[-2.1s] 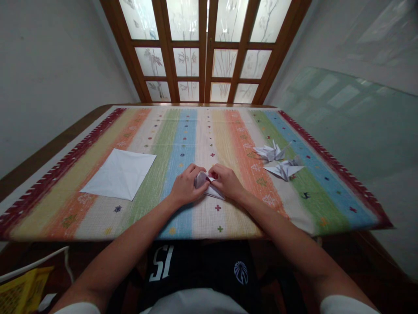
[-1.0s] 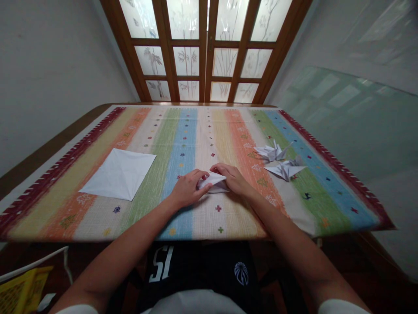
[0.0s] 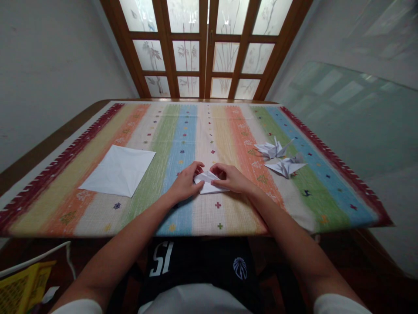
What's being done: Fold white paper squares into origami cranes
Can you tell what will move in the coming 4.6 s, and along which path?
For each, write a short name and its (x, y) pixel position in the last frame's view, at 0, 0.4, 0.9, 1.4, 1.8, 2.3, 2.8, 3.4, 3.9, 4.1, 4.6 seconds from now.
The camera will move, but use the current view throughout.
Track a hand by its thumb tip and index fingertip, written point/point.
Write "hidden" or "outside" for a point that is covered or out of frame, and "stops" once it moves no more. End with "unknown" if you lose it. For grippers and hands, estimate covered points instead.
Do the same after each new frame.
partly folded white paper crane: (208, 181) (210, 182) (209, 174) (208, 176) (209, 181) (210, 185) (211, 179) (210, 177) (210, 176) (210, 175) (208, 173)
left hand: (202, 182)/(204, 170) (205, 180)/(206, 168) (201, 172)/(205, 173) (201, 178)/(204, 179) (200, 184)/(204, 189) (209, 194)/(208, 182) (205, 186)/(207, 176) (207, 190)/(208, 169) (210, 191)/(207, 166) (211, 192)/(207, 164) (211, 188)/(206, 163)
right hand: (212, 182)/(210, 176) (211, 176)/(208, 173) (211, 177)/(210, 174) (210, 183)/(205, 176) (222, 183)/(215, 188) (221, 187)/(214, 182) (220, 177)/(217, 171) (220, 169)/(219, 171) (214, 166)/(216, 161) (215, 163)/(219, 164) (208, 182)/(208, 178)

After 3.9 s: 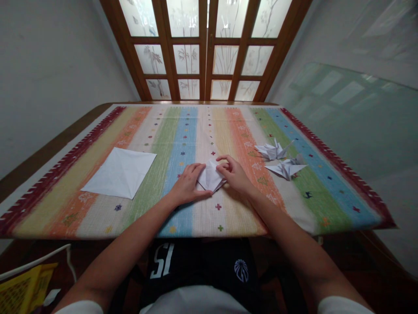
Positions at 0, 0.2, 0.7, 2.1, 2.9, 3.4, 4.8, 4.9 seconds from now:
partly folded white paper crane: (211, 177) (210, 177) (209, 174) (211, 179) (209, 180) (210, 184) (205, 189) (206, 187)
left hand: (211, 193)/(207, 167) (212, 193)/(207, 165) (211, 189)/(206, 165) (203, 185)/(210, 170) (201, 180)/(207, 170) (203, 186)/(211, 173) (201, 186)/(207, 179) (201, 185)/(205, 175)
right hand: (215, 167)/(216, 163) (216, 165)/(219, 165) (209, 183)/(208, 179) (214, 170)/(214, 164) (210, 179)/(207, 174) (209, 177)/(210, 174) (210, 194)/(212, 190) (210, 194)/(212, 189)

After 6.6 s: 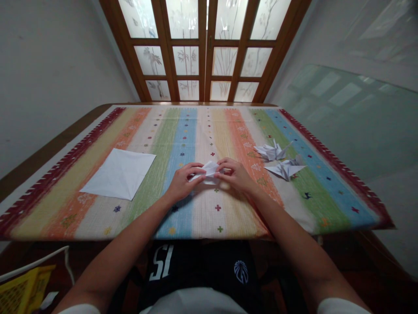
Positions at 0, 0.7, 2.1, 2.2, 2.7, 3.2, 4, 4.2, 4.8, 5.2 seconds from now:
left hand: (204, 177)/(206, 175) (206, 180)/(205, 180) (202, 178)/(205, 171) (203, 179)/(205, 170) (200, 173)/(202, 169) (202, 174)/(202, 172) (204, 172)/(206, 173) (202, 171)/(203, 176) (199, 170)/(200, 174) (199, 170)/(197, 167)
right hand: (213, 175)/(214, 176) (214, 173)/(215, 174) (218, 174)/(212, 164) (217, 174)/(211, 165) (213, 184)/(209, 173) (215, 169)/(213, 170) (209, 183)/(208, 171) (210, 183)/(203, 174) (213, 181)/(207, 177) (212, 184)/(208, 176)

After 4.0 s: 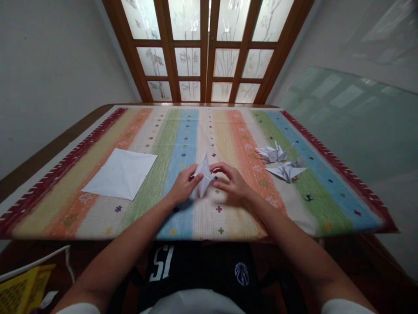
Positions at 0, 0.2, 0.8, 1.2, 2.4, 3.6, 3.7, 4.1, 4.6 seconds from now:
left hand: (205, 173)/(207, 174) (203, 172)/(204, 177) (200, 171)/(201, 175) (200, 171)/(198, 168) (203, 176)/(203, 171) (206, 189)/(205, 188) (206, 189)/(205, 187) (204, 184)/(203, 187) (203, 185)/(203, 186)
right hand: (210, 184)/(209, 172) (211, 184)/(204, 175) (214, 182)/(208, 177) (212, 185)/(209, 177) (215, 171)/(212, 172) (211, 187)/(209, 187) (211, 186)/(209, 187) (211, 185)/(210, 187) (213, 187)/(212, 185)

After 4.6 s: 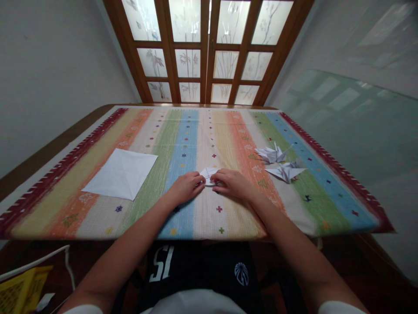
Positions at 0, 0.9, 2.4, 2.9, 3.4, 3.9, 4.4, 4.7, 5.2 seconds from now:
left hand: (204, 185)/(203, 186) (204, 186)/(204, 184) (204, 188)/(203, 191) (202, 185)/(201, 187) (200, 186)/(200, 187) (201, 185)/(201, 188) (198, 186)/(201, 190) stops
right hand: (213, 188)/(212, 185) (212, 182)/(210, 178) (214, 189)/(213, 191) (213, 181)/(214, 184) (213, 181)/(215, 184) (213, 181)/(214, 184) (213, 187)/(211, 191) (214, 188)/(214, 194) (211, 179)/(204, 175)

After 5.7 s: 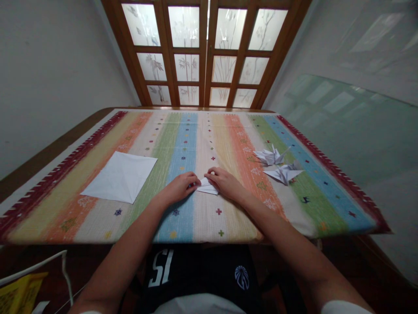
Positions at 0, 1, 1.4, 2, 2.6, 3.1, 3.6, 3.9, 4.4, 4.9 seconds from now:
right hand: (209, 180)/(203, 179) (211, 179)/(207, 181) (209, 183)/(206, 182) (210, 183)/(208, 183) (211, 183)/(209, 185) (211, 183)/(212, 186) (210, 183)/(212, 187) (209, 184)/(209, 188) (207, 186)/(209, 188) (210, 188)/(206, 188)

